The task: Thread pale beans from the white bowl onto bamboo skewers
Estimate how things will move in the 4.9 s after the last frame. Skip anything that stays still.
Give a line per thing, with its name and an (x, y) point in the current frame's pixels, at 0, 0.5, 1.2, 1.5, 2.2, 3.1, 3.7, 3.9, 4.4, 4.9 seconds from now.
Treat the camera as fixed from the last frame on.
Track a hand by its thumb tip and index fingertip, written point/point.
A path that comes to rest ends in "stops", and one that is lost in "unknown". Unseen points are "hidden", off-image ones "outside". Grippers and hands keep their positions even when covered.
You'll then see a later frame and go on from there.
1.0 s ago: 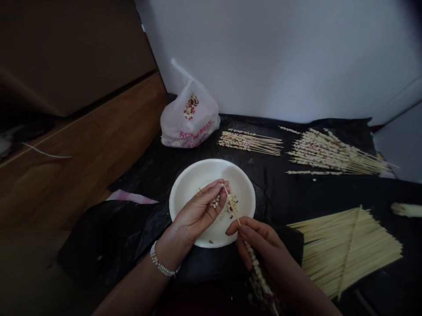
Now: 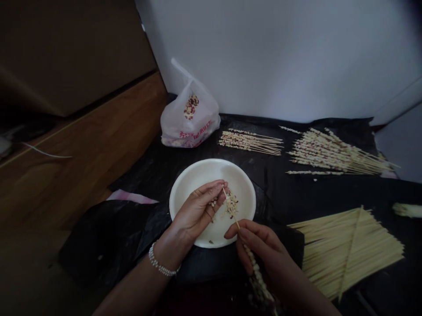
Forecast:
bamboo skewer threaded with beans: (246, 248) (246, 247) (247, 249) (247, 248) (251, 248) (243, 252) (240, 256) stops
left hand: (221, 187)/(222, 182) (220, 185)/(225, 181) (224, 188)/(225, 187) (228, 192)/(231, 193) (220, 192)/(224, 180) (210, 181)/(224, 178) (212, 182)/(227, 180) (211, 181)/(227, 179) (212, 182)/(227, 178) (210, 181)/(224, 176)
right hand: (237, 227)/(226, 239) (237, 225)/(226, 236) (237, 227)/(225, 240) (238, 226)/(226, 237) (240, 222)/(228, 233) (232, 229)/(223, 242) (227, 232)/(219, 244) stops

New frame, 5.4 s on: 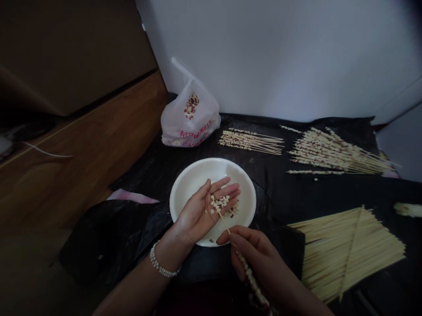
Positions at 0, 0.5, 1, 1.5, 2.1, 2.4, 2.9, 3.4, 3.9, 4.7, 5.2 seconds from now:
bamboo skewer threaded with beans: (241, 256) (258, 249) (246, 252) (241, 255) (242, 255) (241, 254) (240, 254) (240, 255) (245, 251) stops
handful of pale beans: (219, 203) (211, 192) (214, 195) (218, 200) (219, 200) (218, 199) (217, 200) (218, 199) (216, 201) stops
left hand: (214, 182)/(228, 179) (211, 185)/(214, 172) (206, 179)/(223, 176) (211, 180)/(230, 179) (217, 183)/(230, 181) (215, 182)/(229, 179) (215, 181)/(228, 179) (214, 181)/(228, 179) (222, 184)/(227, 183) (220, 185)/(221, 184) (220, 186)/(221, 184)
right hand: (227, 233)/(217, 245) (246, 220)/(233, 229) (233, 228)/(223, 239) (227, 234)/(219, 244) (229, 231)/(218, 240) (229, 231)/(218, 240) (229, 231)/(218, 243) (228, 232)/(219, 245) (235, 228)/(224, 239) stops

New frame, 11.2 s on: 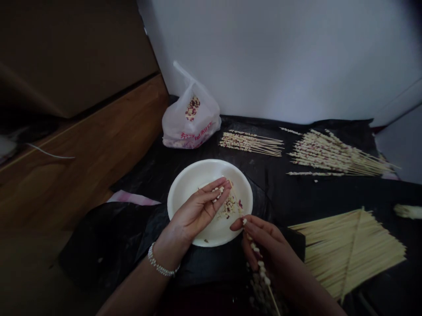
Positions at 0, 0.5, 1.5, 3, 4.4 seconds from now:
bamboo skewer threaded with beans: (253, 245) (254, 243) (242, 245) (247, 245) (249, 243)
left hand: (220, 195)/(223, 178) (218, 191)/(218, 177) (220, 190)/(216, 172) (217, 184)/(220, 178) (215, 183)/(218, 180)
right hand: (242, 220)/(232, 231) (244, 222)/(231, 220) (234, 236)/(223, 236) (238, 227)/(226, 227) (238, 224)/(224, 223)

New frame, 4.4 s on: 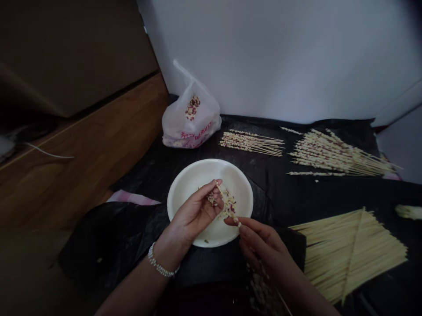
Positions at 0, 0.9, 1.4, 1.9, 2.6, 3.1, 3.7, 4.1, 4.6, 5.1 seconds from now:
left hand: (215, 183)/(218, 180) (221, 191)/(222, 178) (214, 183)/(219, 175) (217, 186)/(218, 176) (217, 185)/(218, 178) (218, 186)/(218, 178) (215, 183)/(219, 179) (217, 184)/(220, 181) (212, 180)/(215, 179) (214, 181)/(218, 181)
right hand: (238, 224)/(224, 223) (242, 224)/(229, 224) (238, 227)/(227, 233) (237, 227)/(225, 233) (238, 227)/(227, 233) (237, 228)/(226, 234) (240, 225)/(227, 230) stops

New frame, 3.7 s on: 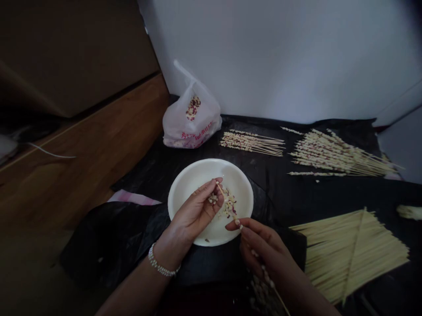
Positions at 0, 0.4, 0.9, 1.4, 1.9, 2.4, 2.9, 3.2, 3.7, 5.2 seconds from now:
handful of pale beans: (213, 198) (214, 201) (212, 197) (214, 200) (213, 199) (213, 199) (217, 203) (221, 207) (218, 195) (214, 191)
left hand: (215, 183)/(220, 178) (217, 184)/(220, 181) (213, 180)/(216, 179) (214, 180)/(218, 181) (214, 180)/(217, 181) (214, 182)/(218, 181) (220, 186)/(225, 185) (225, 189)/(232, 190) (222, 199)/(225, 178) (216, 186)/(219, 177)
right hand: (240, 225)/(227, 230) (238, 226)/(225, 227) (236, 228)/(223, 231) (236, 228)/(225, 230) (237, 228)/(224, 229) (235, 227)/(223, 228) (237, 225)/(224, 224) (240, 223)/(228, 221) (243, 222)/(229, 220) (240, 225)/(227, 225)

